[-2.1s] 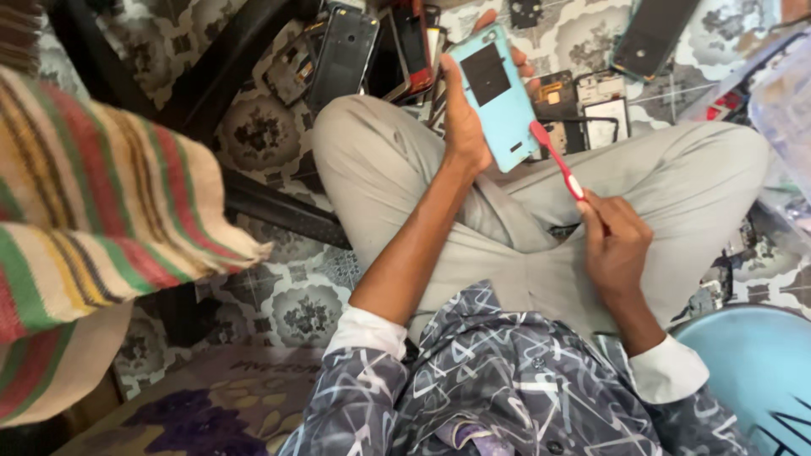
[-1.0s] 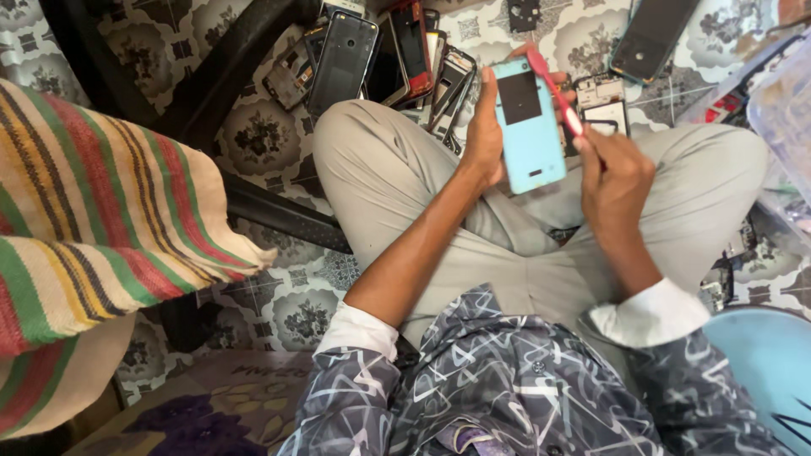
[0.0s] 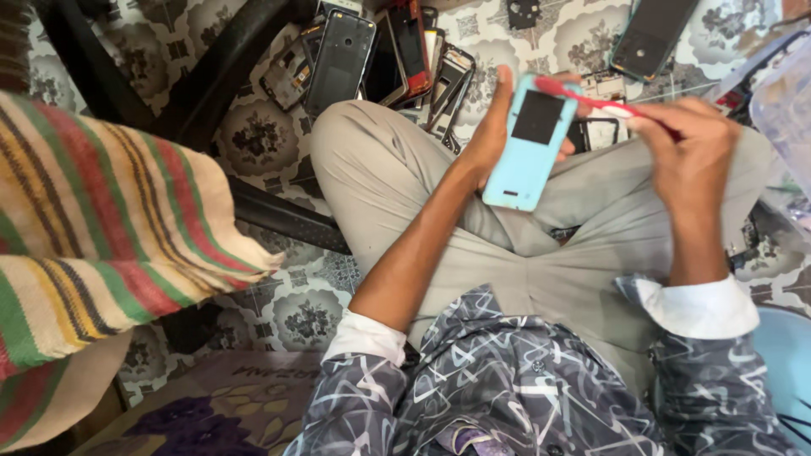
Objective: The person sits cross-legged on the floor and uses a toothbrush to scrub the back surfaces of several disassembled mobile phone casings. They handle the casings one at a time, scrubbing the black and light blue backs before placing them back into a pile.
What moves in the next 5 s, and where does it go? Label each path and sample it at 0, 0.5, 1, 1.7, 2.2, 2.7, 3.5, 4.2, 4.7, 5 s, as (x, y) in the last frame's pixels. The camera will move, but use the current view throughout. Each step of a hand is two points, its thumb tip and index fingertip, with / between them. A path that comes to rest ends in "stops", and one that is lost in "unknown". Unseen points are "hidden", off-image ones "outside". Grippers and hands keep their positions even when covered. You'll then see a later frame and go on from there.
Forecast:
red toothbrush: (608, 106) (624, 108) (607, 114) (601, 115) (595, 116) (596, 118) (577, 144) (578, 124) (544, 162) (557, 139)
left hand: (502, 69)/(577, 79) (506, 70)/(577, 79) (505, 73)/(579, 89) (509, 72)/(583, 90) (497, 69)/(577, 80) (491, 64)/(571, 84) (487, 62)/(563, 67) (482, 65)/(572, 70) (466, 59)/(566, 57) (468, 62)/(569, 63)
right hand: (638, 126)/(641, 114) (644, 126)/(653, 116) (637, 133)/(645, 122) (632, 134)/(640, 128) (609, 138)/(615, 135) (614, 142)/(621, 138) (598, 158)/(603, 161) (590, 151)/(594, 152) (562, 174)/(568, 171) (566, 168)/(573, 164)

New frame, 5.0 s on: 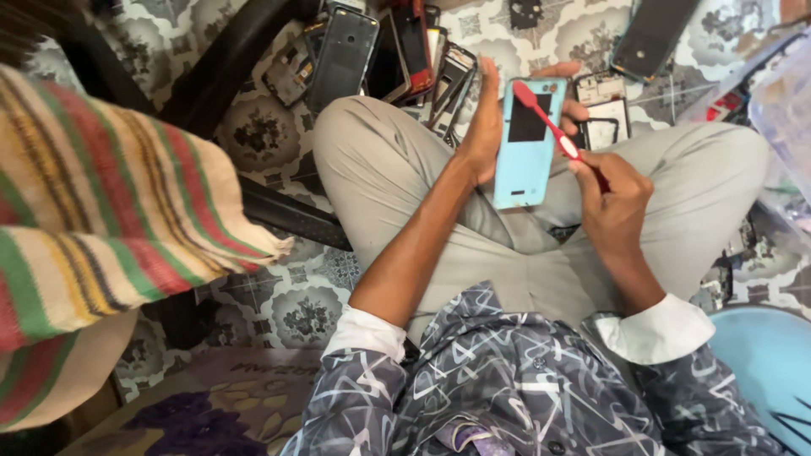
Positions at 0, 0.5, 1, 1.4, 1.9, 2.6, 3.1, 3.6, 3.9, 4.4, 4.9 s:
light blue phone back cover: (528, 142) (525, 137) (499, 111) (497, 108) (497, 108) (513, 123) (526, 131) (525, 137) (526, 144) stops
red toothbrush: (563, 139) (551, 149) (573, 191) (544, 212) (573, 195) (565, 146) (571, 124) (581, 114) (599, 113) (604, 119) (613, 121)
left hand: (477, 60)/(577, 63) (480, 53)/(561, 56) (443, 43)/(520, 30) (429, 52)/(500, 27) (423, 52)/(495, 24) (454, 57)/(525, 40) (469, 60)/(542, 50) (487, 56)/(566, 62) (490, 59)/(579, 78) (497, 61)/(589, 97) (497, 61)/(586, 95)
right hand: (571, 169)/(578, 164) (564, 175)/(569, 170) (577, 219)/(581, 217) (572, 221)/(576, 219) (585, 212)/(591, 208) (577, 169)/(584, 171) (580, 150)/(589, 154) (604, 131)/(616, 127) (624, 135)/(634, 126) (631, 131)/(645, 125) (634, 141)/(642, 131)

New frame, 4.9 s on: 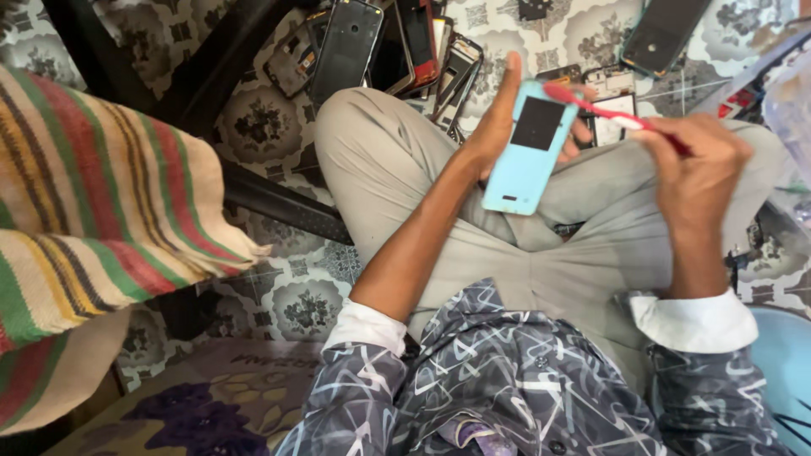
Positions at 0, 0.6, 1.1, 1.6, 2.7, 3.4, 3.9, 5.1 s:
light blue phone back cover: (532, 147) (533, 153) (534, 148) (530, 141) (535, 139) (532, 131) (531, 127) (488, 88)
red toothbrush: (618, 119) (593, 125) (579, 150) (554, 191) (559, 148) (582, 131) (576, 125) (546, 193)
left hand: (502, 56)/(591, 93) (499, 57)/(592, 99) (523, 60)/(591, 92) (513, 54)/(584, 84) (498, 56)/(579, 73) (496, 56)/(568, 65) (493, 52)/(564, 56) (416, 44)/(491, 10)
right hand: (639, 139)/(648, 129) (602, 151)/(616, 152) (591, 173)/(599, 169) (575, 202)/(582, 199) (569, 169)/(576, 175) (582, 160)/(589, 166) (577, 152)/(587, 159) (560, 213)/(563, 214)

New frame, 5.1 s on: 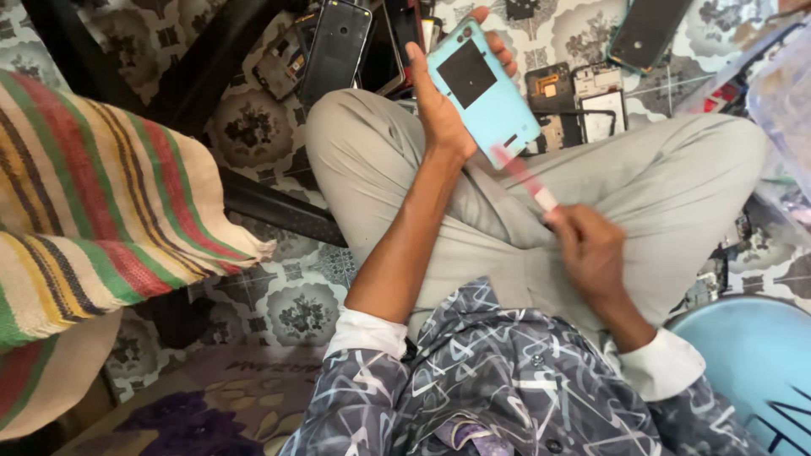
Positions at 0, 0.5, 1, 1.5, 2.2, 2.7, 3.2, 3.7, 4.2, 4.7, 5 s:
light blue phone back cover: (483, 92) (491, 100) (501, 107) (509, 106) (518, 119) (516, 124) (516, 118) (513, 118) (512, 116) (518, 123) (507, 113)
red toothbrush: (541, 195) (525, 190) (519, 185) (517, 170) (555, 118) (542, 127) (553, 150) (552, 156) (544, 155) (521, 145) (526, 182)
left hand: (411, 49)/(485, 16) (424, 53)/(498, 24) (430, 54)/(509, 26) (441, 55)/(517, 35) (455, 60)/(533, 44) (455, 63)/(549, 47) (457, 58)/(541, 42) (455, 59)/(535, 42) (455, 61)/(533, 43) (465, 59)/(546, 51) (436, 55)/(528, 37)
right hand: (555, 215)/(559, 215) (548, 205)/(550, 207) (544, 193)/(549, 204) (541, 178)/(546, 190) (546, 154)/(550, 164) (538, 160)/(546, 168) (552, 180)/(554, 188) (553, 184)/(556, 189) (552, 177)/(554, 183) (543, 160)/(549, 169) (537, 204)/(543, 206)

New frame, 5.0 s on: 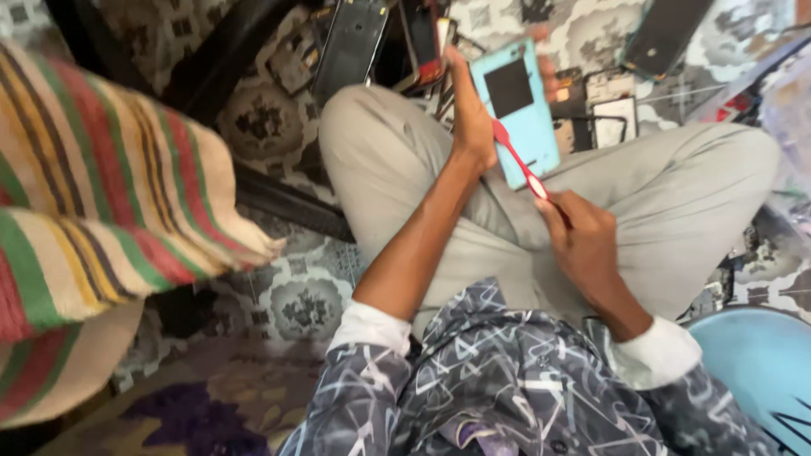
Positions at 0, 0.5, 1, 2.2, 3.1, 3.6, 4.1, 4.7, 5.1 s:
light blue phone back cover: (514, 111) (527, 121) (511, 105) (509, 103) (503, 107) (363, 25) (345, 57) (359, 47) (352, 48)
red toothbrush: (532, 181) (537, 137) (559, 150) (531, 172) (524, 163) (616, 121) (656, 99) (696, 39) (684, 28)
black phone casing with orange strip: (667, 30) (667, 30) (667, 30) (667, 30) (667, 30) (667, 30) (667, 30) (667, 30) (657, 13)
left hand: (445, 52)/(538, 35) (471, 60)/(553, 46) (460, 48)/(532, 35) (435, 56)/(512, 27) (465, 48)/(505, 33) outside (335, 24)/(318, 11) outside (507, 30)/(508, 15)
right hand: (542, 203)/(549, 205) (551, 157)/(561, 165) (566, 168)/(578, 178) (555, 182)/(559, 193) (544, 180)/(551, 183) (609, 155)/(607, 164) (638, 137)/(636, 146) (680, 51)/(697, 54) (662, 60)/(688, 59)

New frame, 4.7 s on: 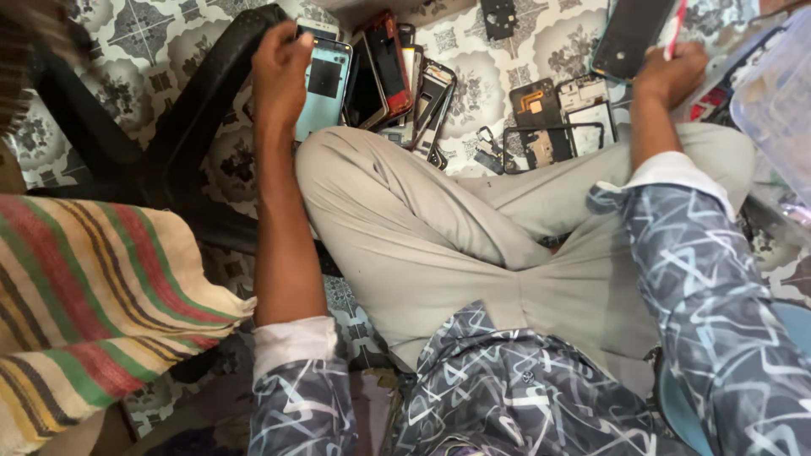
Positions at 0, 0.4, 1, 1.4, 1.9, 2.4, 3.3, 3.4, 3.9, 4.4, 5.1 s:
red toothbrush: (674, 30) (660, 20) (543, 120) (552, 181) (533, 192) (530, 194) (538, 191) (550, 178) (518, 208) (517, 211) (493, 130)
black phone casing with orange strip: (634, 30) (628, 18) (502, 107) (473, 110) (451, 104) (450, 109) (443, 111) (443, 115) (442, 113) (432, 106) (480, 126)
left hand: (310, 39)/(300, 25) (470, 57)/(472, 39) (455, 68)/(522, 60) (416, 80)/(499, 50) (397, 85)/(475, 45) (396, 84)/(474, 45) (395, 86)/(473, 44) (395, 87)/(473, 47) (396, 83)/(480, 52) (394, 77)/(486, 60) (446, 93)/(525, 87)
right hand: (659, 44)/(677, 46) (642, 55)/(668, 51) (536, 143)/(538, 145) (561, 204)/(562, 184) (558, 207)/(557, 186) (548, 216)/(547, 202) (549, 216)/(553, 206) (554, 209)/(557, 206) (533, 229)/(532, 210) (534, 237)/(532, 217) (516, 153)/(518, 133)

